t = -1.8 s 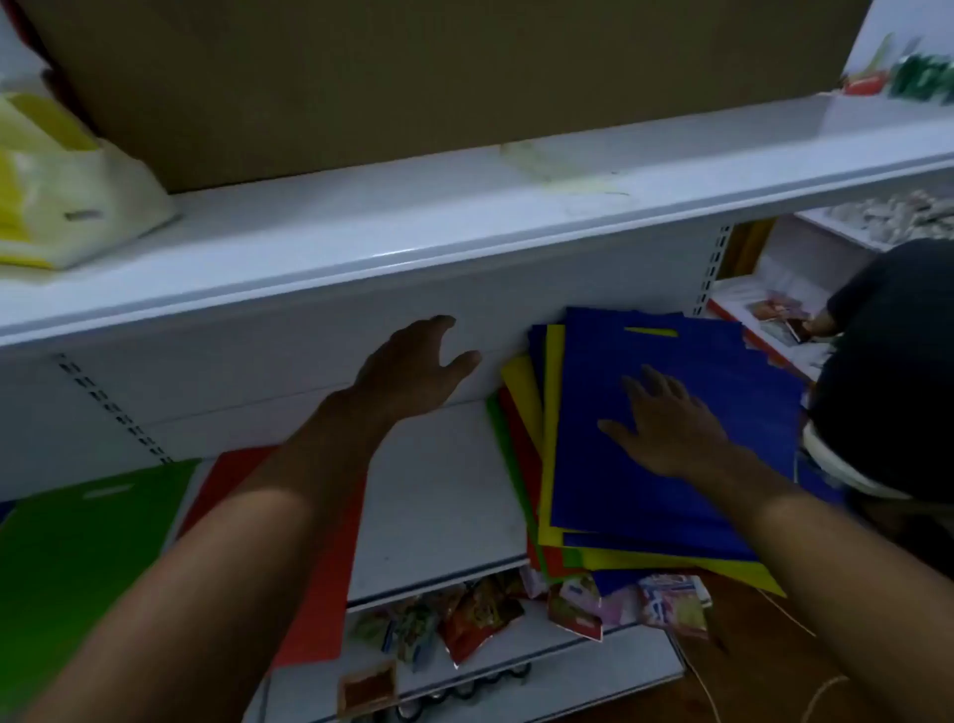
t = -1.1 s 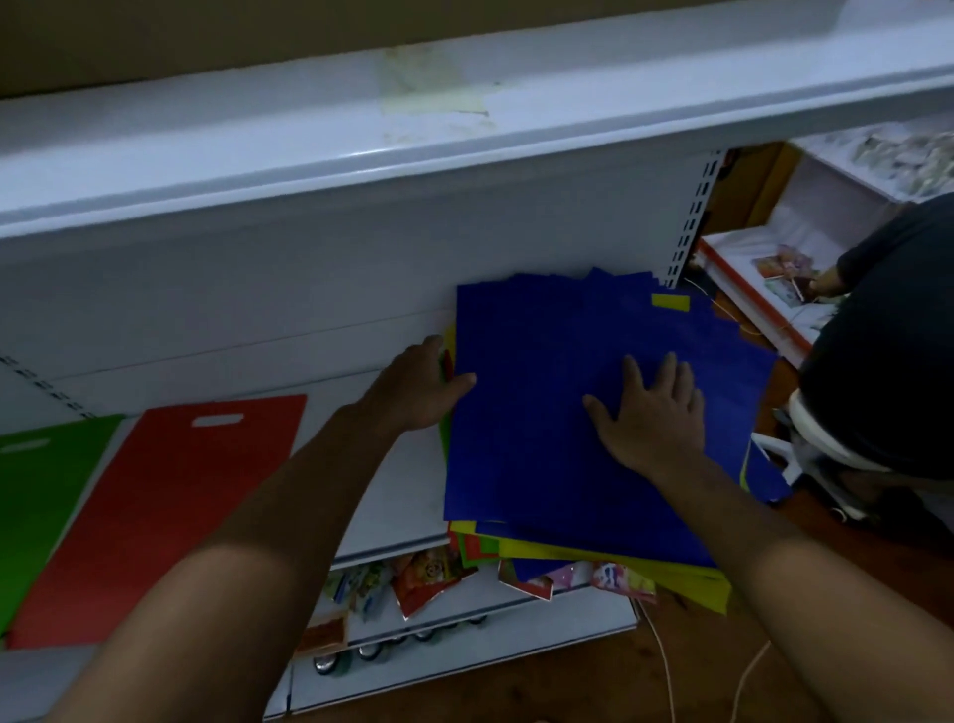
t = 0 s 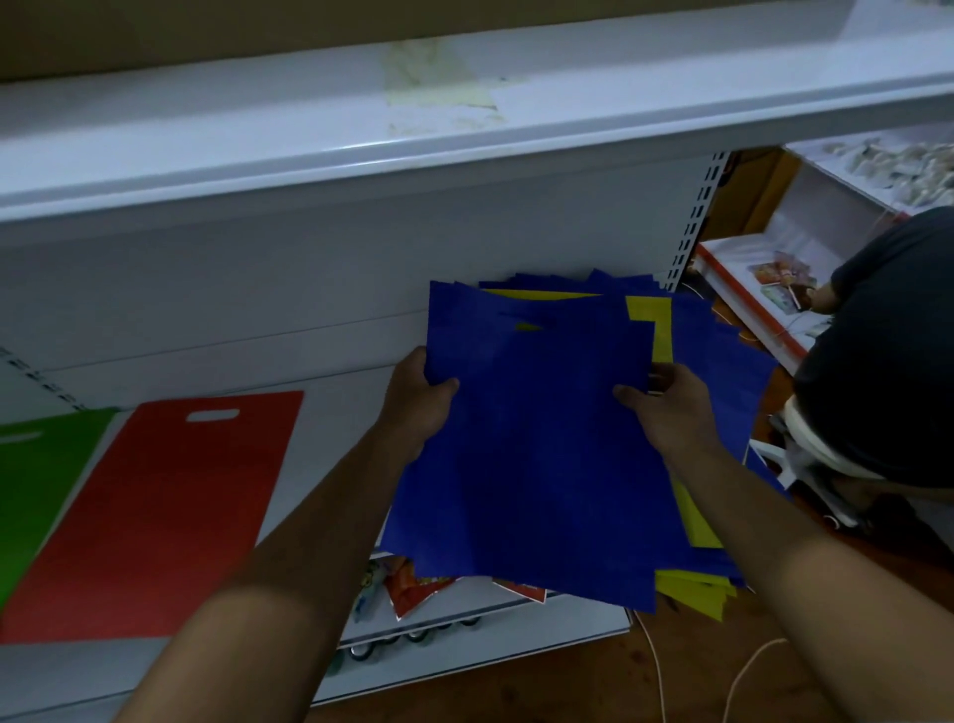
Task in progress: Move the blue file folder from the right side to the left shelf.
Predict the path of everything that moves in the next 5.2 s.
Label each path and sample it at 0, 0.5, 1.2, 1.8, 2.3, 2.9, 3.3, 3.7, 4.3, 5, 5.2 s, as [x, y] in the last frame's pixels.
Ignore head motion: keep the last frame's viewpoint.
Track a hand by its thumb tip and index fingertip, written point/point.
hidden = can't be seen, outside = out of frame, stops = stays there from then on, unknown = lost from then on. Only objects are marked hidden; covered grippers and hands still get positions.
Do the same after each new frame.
bunch of blue bag-like folders: [529, 444] [518, 419] [299, 450] outside outside outside outside outside outside stops
left hand: [455, 375]/[458, 355] [435, 365]/[429, 331] [168, 416]/[80, 352] outside outside outside outside outside outside [47, 417]/[76, 358] [182, 402]/[198, 343]
right hand: [616, 382]/[637, 366] [602, 377]/[601, 342] [380, 388]/[387, 334] outside outside outside outside outside outside [181, 523]/[235, 450] [313, 509]/[363, 443]

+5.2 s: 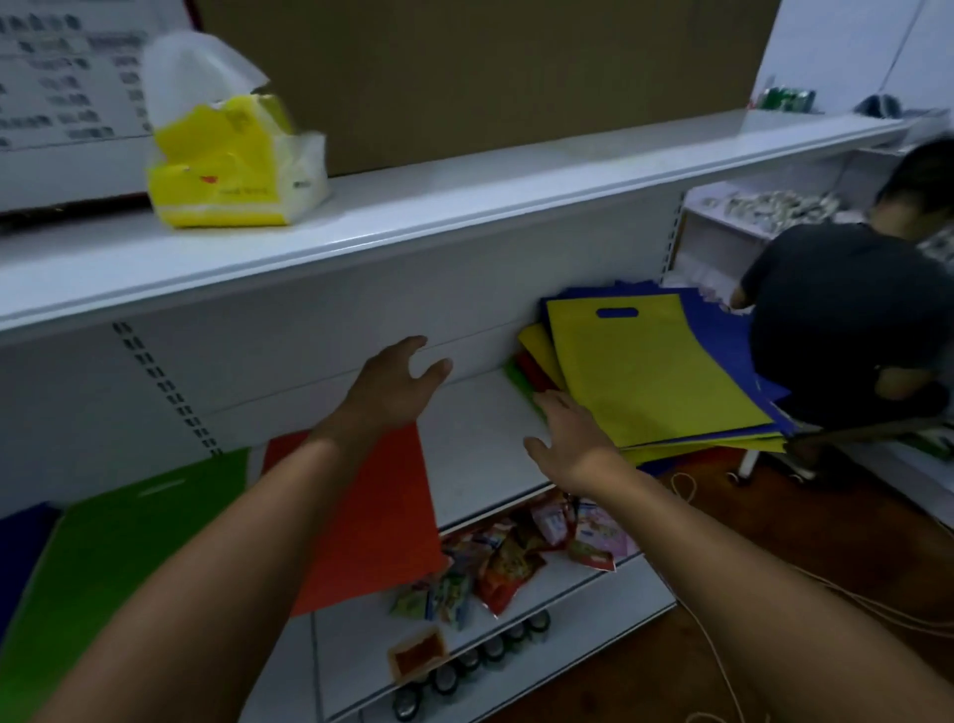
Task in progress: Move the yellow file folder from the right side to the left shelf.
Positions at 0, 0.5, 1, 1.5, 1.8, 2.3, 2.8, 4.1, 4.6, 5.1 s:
yellow bag-like folder: [644, 368] [644, 368] [640, 372] [638, 374] [588, 362] [324, 475] outside outside outside outside
left hand: [450, 358]/[425, 333] [570, 333]/[544, 318] [589, 348]/[564, 342] [573, 326]/[576, 322] [511, 322]/[509, 315] [201, 436]/[206, 418] outside outside outside outside
right hand: [524, 430]/[537, 388] [664, 388]/[679, 358] [698, 376]/[710, 357] [693, 363]/[700, 366] [646, 334]/[648, 337] [410, 409]/[410, 391] [132, 510]/[133, 478] outside outside outside

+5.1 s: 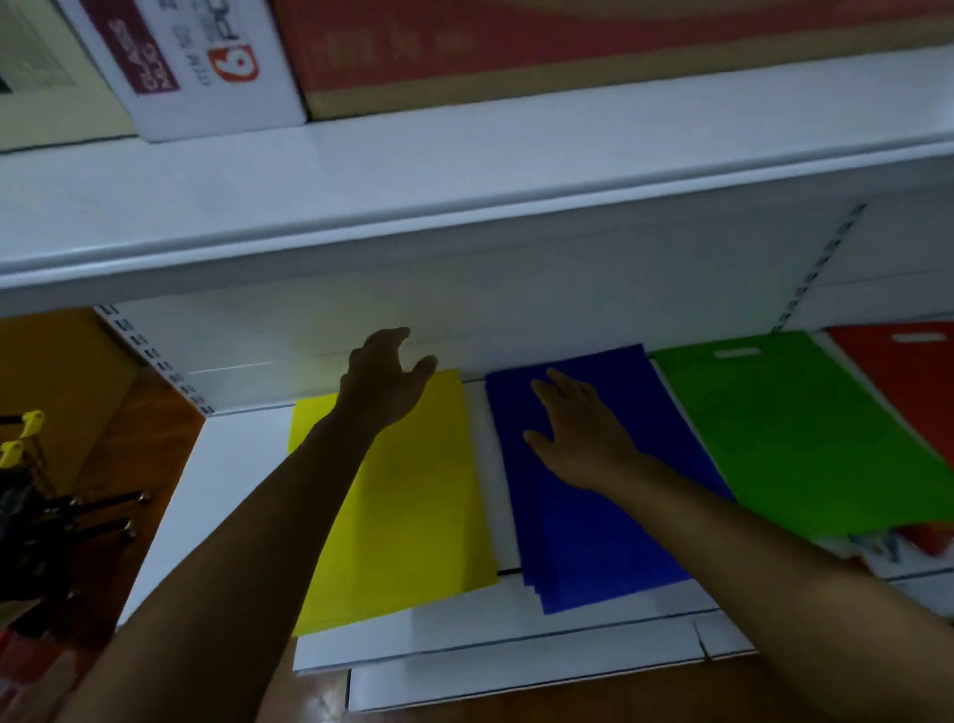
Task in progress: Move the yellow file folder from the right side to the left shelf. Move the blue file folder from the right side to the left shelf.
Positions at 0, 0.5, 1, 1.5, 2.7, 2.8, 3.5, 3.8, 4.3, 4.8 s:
left hand: [432, 356]/[405, 328] outside/[905, 276] outside outside outside outside outside outside outside outside
right hand: [524, 426]/[537, 370] outside outside outside outside outside outside outside outside outside

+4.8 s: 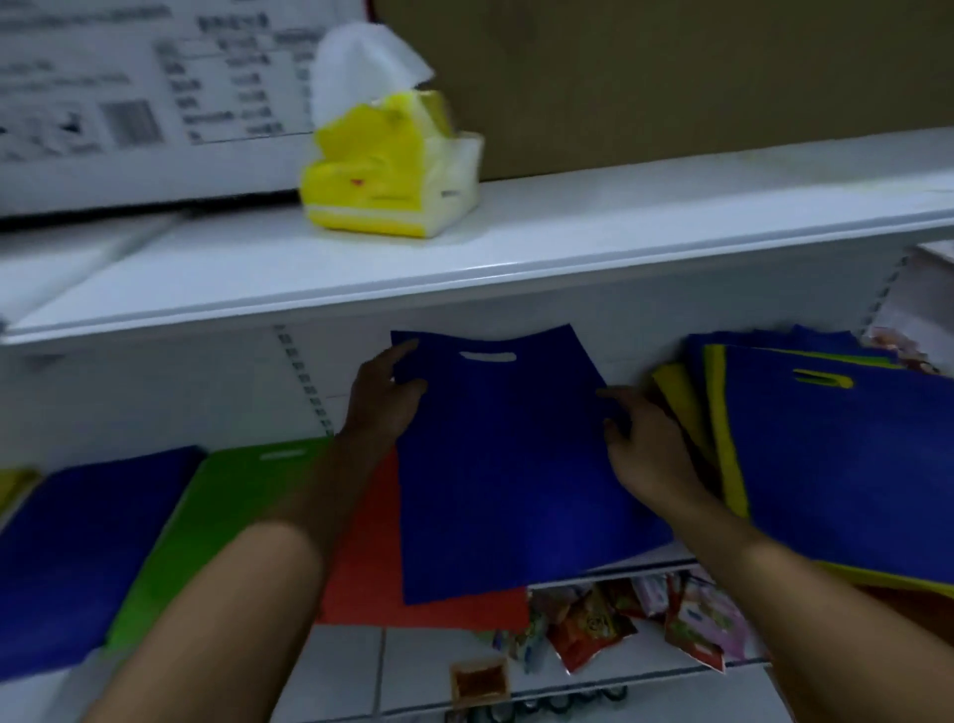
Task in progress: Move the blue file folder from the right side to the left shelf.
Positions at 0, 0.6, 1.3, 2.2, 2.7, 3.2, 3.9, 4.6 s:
blue bag-like folder: [510, 462] [104, 579] outside [96, 537] stops
blue bag-like folder: [850, 462] [850, 462] [850, 462] [850, 462] [850, 462] [850, 462] [795, 468] [777, 473]
left hand: [418, 380]/[412, 330] outside outside [75, 448]/[70, 417] [380, 426]/[364, 377] [662, 438]/[634, 394] [758, 409]/[706, 388] [715, 414]/[688, 394]
right hand: [610, 415]/[596, 383] [191, 519]/[203, 472] [59, 564]/[100, 511] [153, 509]/[191, 449] [482, 501]/[521, 439] [824, 547]/[875, 511] [883, 474]/[926, 445] [881, 472]/[909, 436]

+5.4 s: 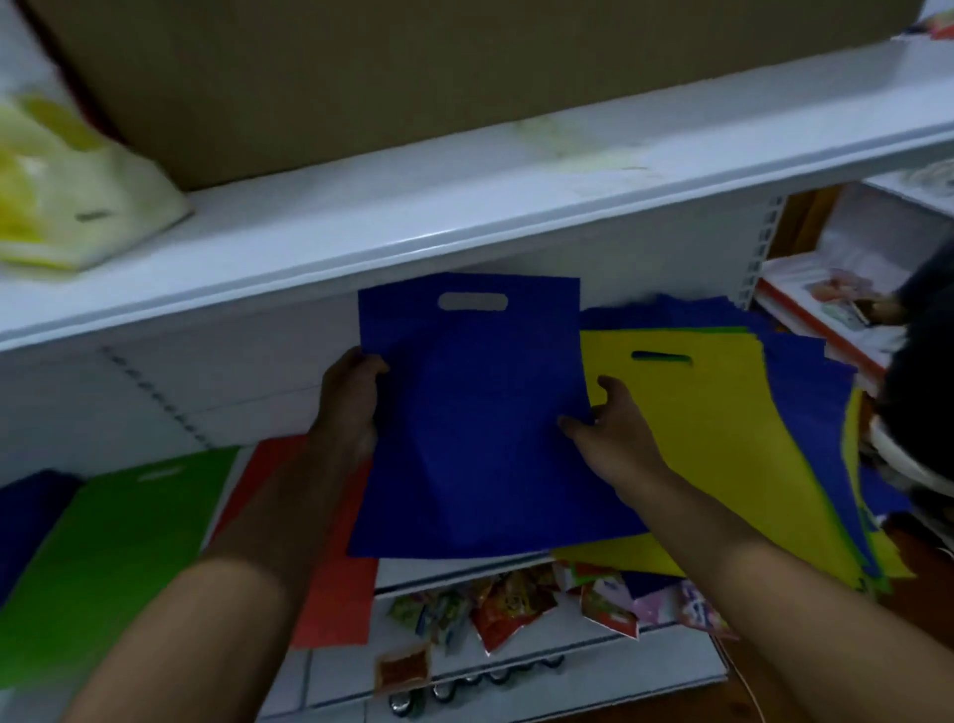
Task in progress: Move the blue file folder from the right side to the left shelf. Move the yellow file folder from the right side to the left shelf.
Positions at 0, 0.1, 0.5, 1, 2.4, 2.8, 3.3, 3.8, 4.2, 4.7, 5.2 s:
blue bag-like folder: [480, 417] [427, 449] [134, 561] outside outside stops
bunch of yellow bag-like folders: [701, 455] [701, 455] [701, 455] [701, 455] [701, 455] [701, 455] [701, 455] [701, 455] [625, 458] [617, 463] [610, 464]
left hand: [392, 377]/[387, 372] [323, 380]/[329, 371] [3, 483]/[23, 463] outside outside [4, 454]/[32, 419] [404, 413]/[405, 371] [599, 389]/[568, 367] [592, 396]/[559, 378] [568, 404]/[549, 408] [582, 397]/[560, 381]
right hand: [560, 410]/[600, 368] [506, 417]/[524, 368] [223, 498]/[228, 463] outside outside [136, 563]/[176, 485] [500, 565]/[549, 497] [723, 477]/[765, 433] [705, 459]/[734, 408] [728, 450]/[759, 417] [724, 452]/[750, 415]

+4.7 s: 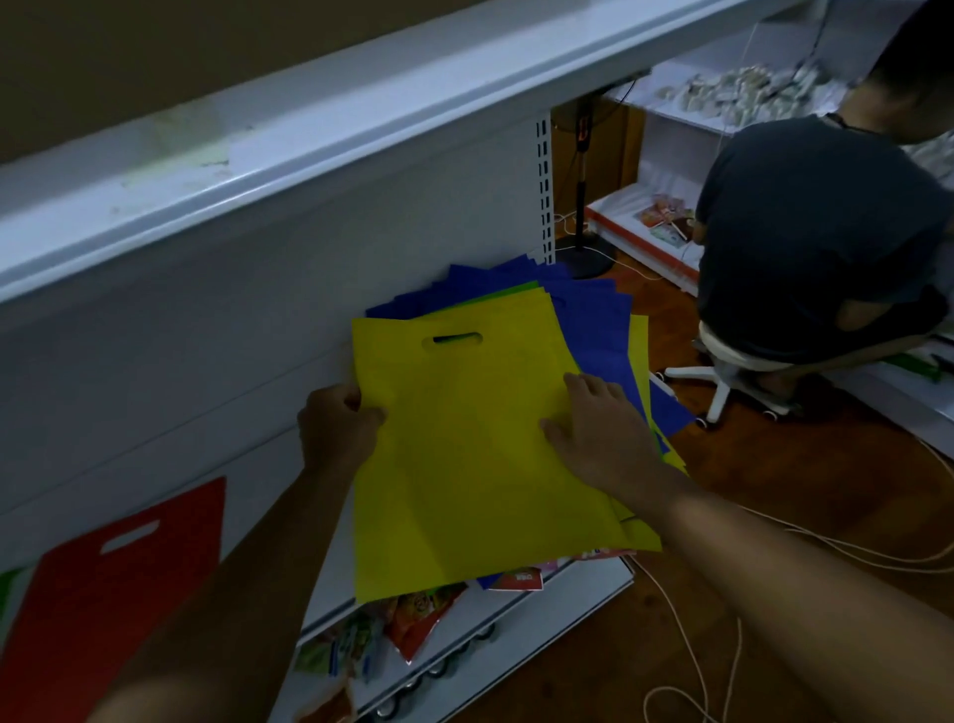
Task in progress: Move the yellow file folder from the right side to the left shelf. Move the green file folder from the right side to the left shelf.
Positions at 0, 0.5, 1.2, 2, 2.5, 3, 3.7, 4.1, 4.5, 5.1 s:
bunch of yellow bag-like folders: [474, 443] [468, 450] [425, 446] outside outside outside outside outside outside outside
left hand: [387, 409]/[369, 418] [396, 399]/[374, 387] [333, 387]/[335, 354] outside outside outside outside outside outside outside
right hand: [541, 415]/[566, 372] [536, 419]/[556, 373] [530, 433]/[562, 376] [187, 653]/[177, 580] outside outside outside outside outside outside

